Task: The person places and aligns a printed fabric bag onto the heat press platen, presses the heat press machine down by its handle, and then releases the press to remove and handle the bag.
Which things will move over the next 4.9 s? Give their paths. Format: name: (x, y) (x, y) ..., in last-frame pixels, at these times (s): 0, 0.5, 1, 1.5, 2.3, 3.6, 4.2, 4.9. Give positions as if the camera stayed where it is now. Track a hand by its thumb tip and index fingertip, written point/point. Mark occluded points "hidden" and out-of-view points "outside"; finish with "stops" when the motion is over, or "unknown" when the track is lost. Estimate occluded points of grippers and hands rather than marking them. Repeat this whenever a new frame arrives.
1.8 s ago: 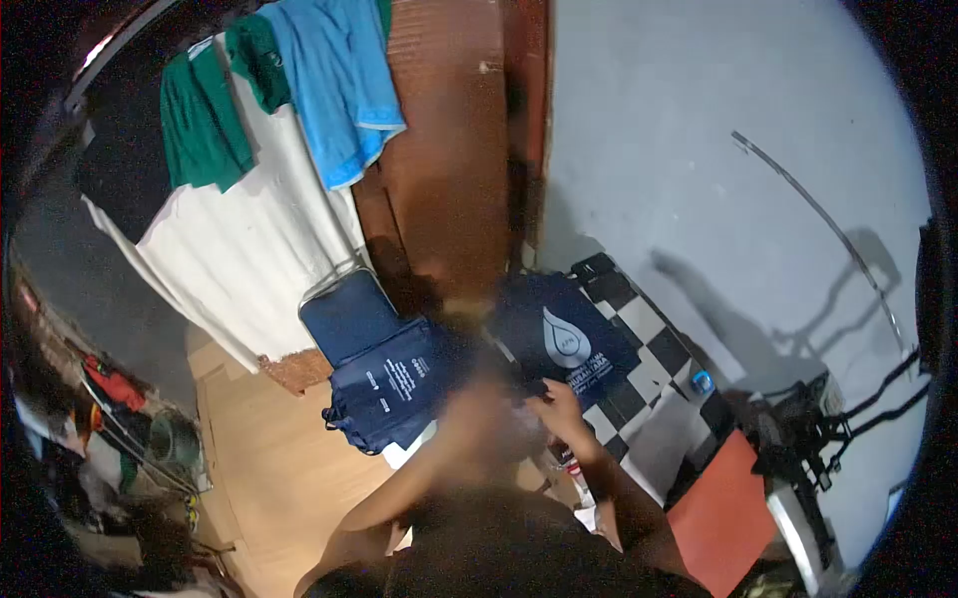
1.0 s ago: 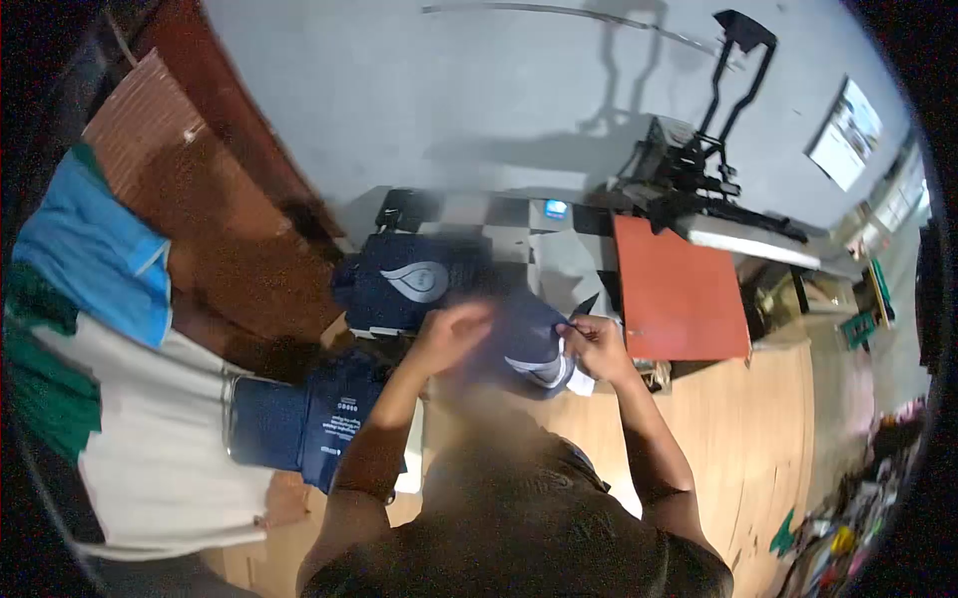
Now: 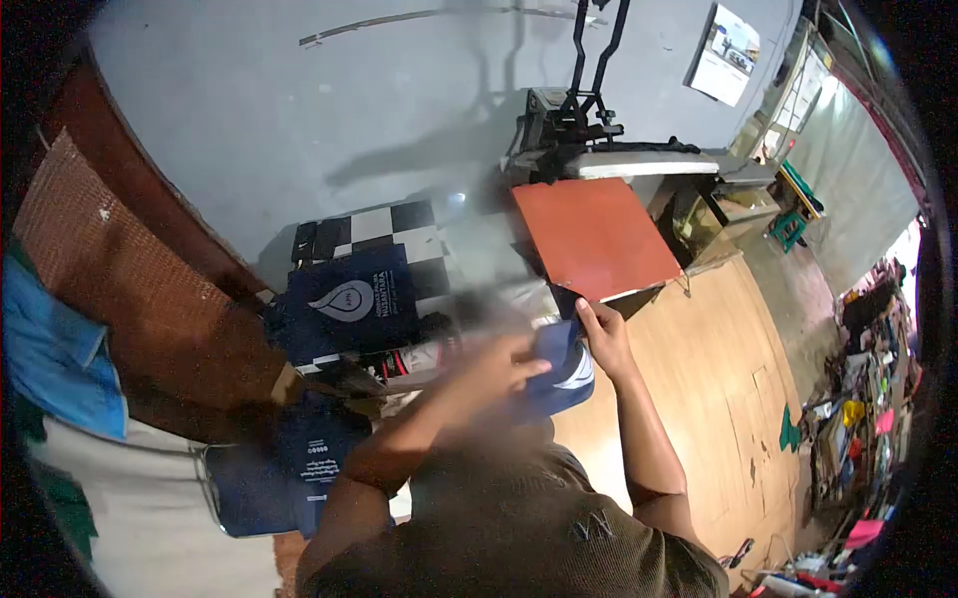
navy tote bag with white print: (557, 366) (595, 327) (648, 313) (688, 335) (750, 268) (634, 249) (632, 257) (628, 260)
left hand: (545, 368)/(543, 356) (536, 284)/(529, 256) (597, 290)/(599, 280) (645, 279)/(650, 273) (674, 200)/(676, 197) (595, 248)/(599, 222) (617, 285)/(617, 264) (597, 241)/(595, 228)
right hand: (578, 304)/(580, 329) (623, 320)/(606, 282) (699, 326)/(682, 309) (751, 336)/(747, 336) (791, 287)/(788, 276) (681, 306)/(680, 298) (671, 318)/(667, 312) (650, 332)/(644, 327)

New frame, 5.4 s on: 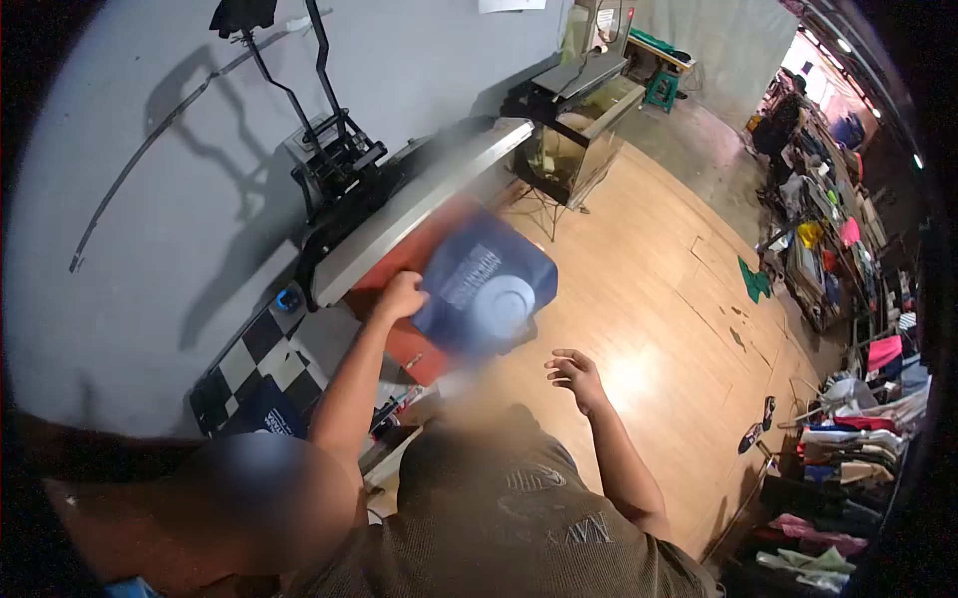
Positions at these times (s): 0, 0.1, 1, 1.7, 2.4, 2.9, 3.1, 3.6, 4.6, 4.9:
navy tote bag with white print: (485, 290) (500, 293) (582, 348) (586, 336) (560, 335) (540, 334) (526, 326) (480, 306) stops
left hand: (427, 295)/(421, 286) (468, 314)/(465, 308) (578, 368)/(581, 360) (581, 366)/(575, 341) (537, 342)/(553, 324) (474, 329)/(474, 317) (464, 340)/(460, 329) (411, 318)/(406, 313) (451, 308)/(437, 288) (452, 308)/(438, 289)
right hand: (559, 362)/(554, 354) (560, 361)/(556, 350) (601, 346)/(588, 332) (610, 330)/(605, 303) (540, 345)/(517, 322) (583, 294)/(581, 290) (567, 265)/(564, 261) (507, 229)/(500, 231) (500, 231)/(489, 231) (484, 254)/(475, 236)

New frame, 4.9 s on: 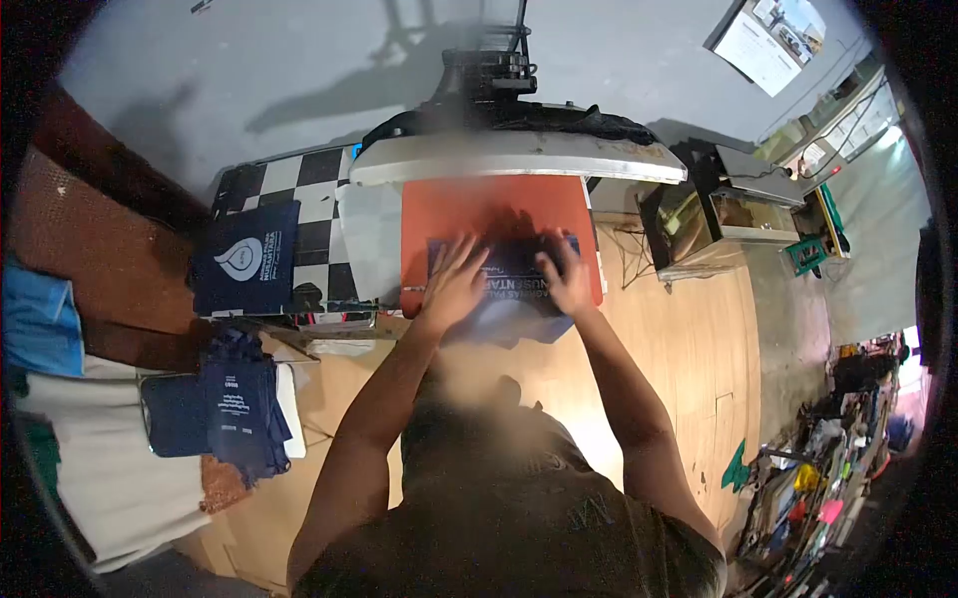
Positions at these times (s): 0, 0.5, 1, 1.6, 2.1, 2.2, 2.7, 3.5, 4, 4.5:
left hand: (484, 274)/(486, 248) (488, 268)/(465, 233) (490, 270)/(472, 237) (485, 271)/(475, 250) (487, 272)/(476, 251) (485, 273)/(475, 251) (472, 263)/(471, 246) (457, 324)/(472, 249) (458, 324)/(475, 250) (457, 327)/(477, 256)
right hand: (549, 252)/(556, 230) (519, 276)/(533, 237) (518, 276)/(532, 236) (518, 278)/(531, 237) (519, 277)/(531, 238) (520, 278)/(531, 239) (528, 266)/(530, 238) (551, 312)/(554, 245) stops

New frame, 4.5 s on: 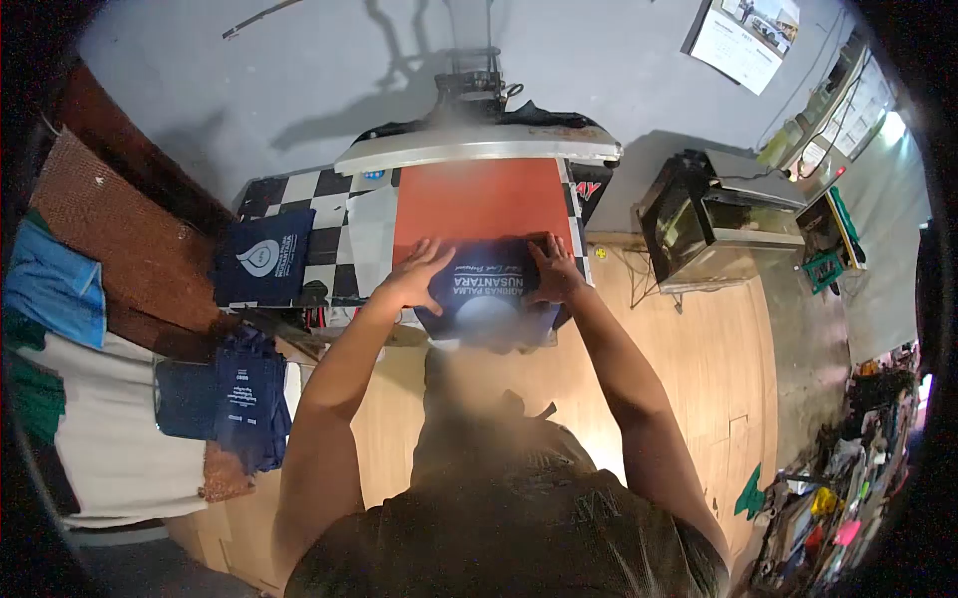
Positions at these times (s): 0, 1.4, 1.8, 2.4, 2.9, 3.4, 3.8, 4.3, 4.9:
left hand: (436, 314)/(455, 250) (443, 273)/(445, 220) (425, 262)/(427, 243) (426, 252)/(421, 245) (423, 250)/(421, 245) (479, 286)/(475, 284) (490, 386)/(490, 377) (484, 377)/(482, 370) (478, 380)/(475, 376)
right hand: (527, 305)/(531, 242) (521, 270)/(528, 219) (549, 252)/(550, 237) (460, 284)/(462, 251) (547, 250)/(548, 233) (545, 227)/(546, 226) (547, 224)/(546, 219) stops

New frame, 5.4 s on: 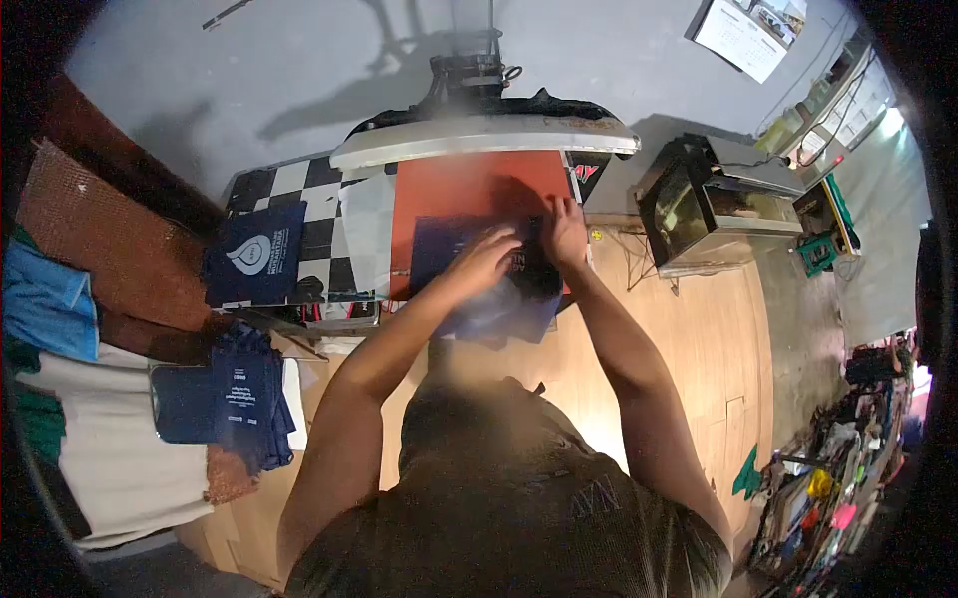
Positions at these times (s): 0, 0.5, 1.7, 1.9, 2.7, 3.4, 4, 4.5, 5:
navy tote bag with white print: (485, 278) (487, 273) (483, 274) (487, 274) (492, 280) (486, 252) stops
left hand: (511, 260)/(519, 244) (505, 258)/(511, 230) (412, 325)/(408, 327) (421, 318)/(414, 311) (418, 289)/(410, 300) (478, 247)/(478, 224) (481, 250)/(462, 216) (481, 247)/(450, 215) (482, 246)/(445, 216)
right hand: (548, 217)/(549, 199) (523, 263)/(533, 229) (546, 293)/(554, 290) (563, 313)/(570, 309) (565, 289)/(573, 279) (490, 255)/(491, 228) (507, 258)/(513, 221) (526, 263)/(545, 230) (516, 293)/(523, 265)

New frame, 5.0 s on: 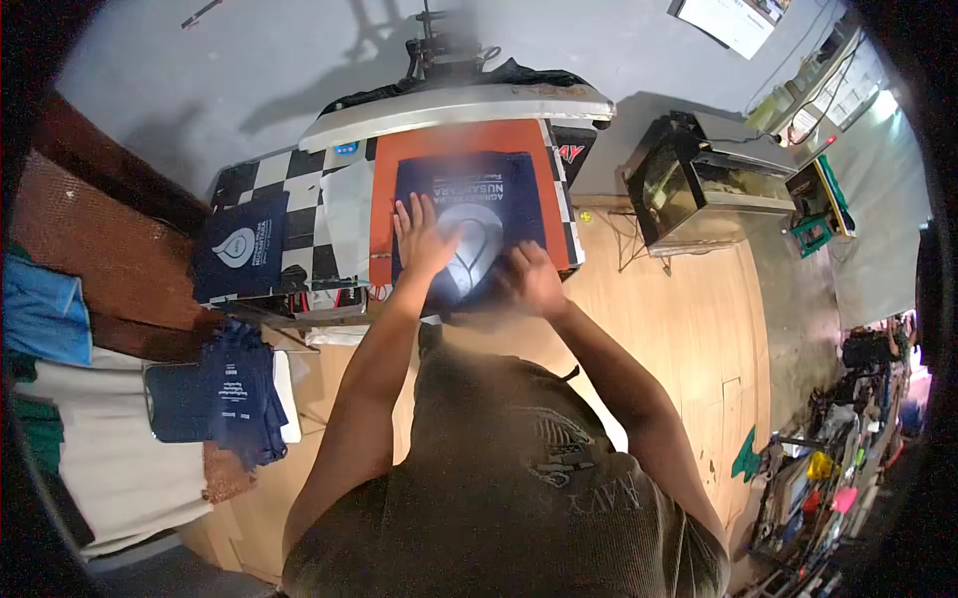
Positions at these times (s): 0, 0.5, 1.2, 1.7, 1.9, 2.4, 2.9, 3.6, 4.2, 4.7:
left hand: (461, 224)/(422, 196) (460, 225)/(421, 196) (457, 223)/(420, 195) (460, 223)/(421, 194) (460, 223)/(421, 193) (485, 223)/(482, 195) (434, 258)/(425, 234) (397, 303)/(390, 301) (378, 280)/(381, 292) (375, 277)/(383, 292)
right hand: (496, 271)/(503, 242) (517, 383)/(524, 373) (490, 378)/(497, 367) (479, 263)/(480, 242) (477, 242)/(485, 211) (480, 252)/(496, 208) (477, 255)/(496, 209) (559, 279)/(559, 288) (558, 266)/(553, 276) (558, 265)/(558, 261)

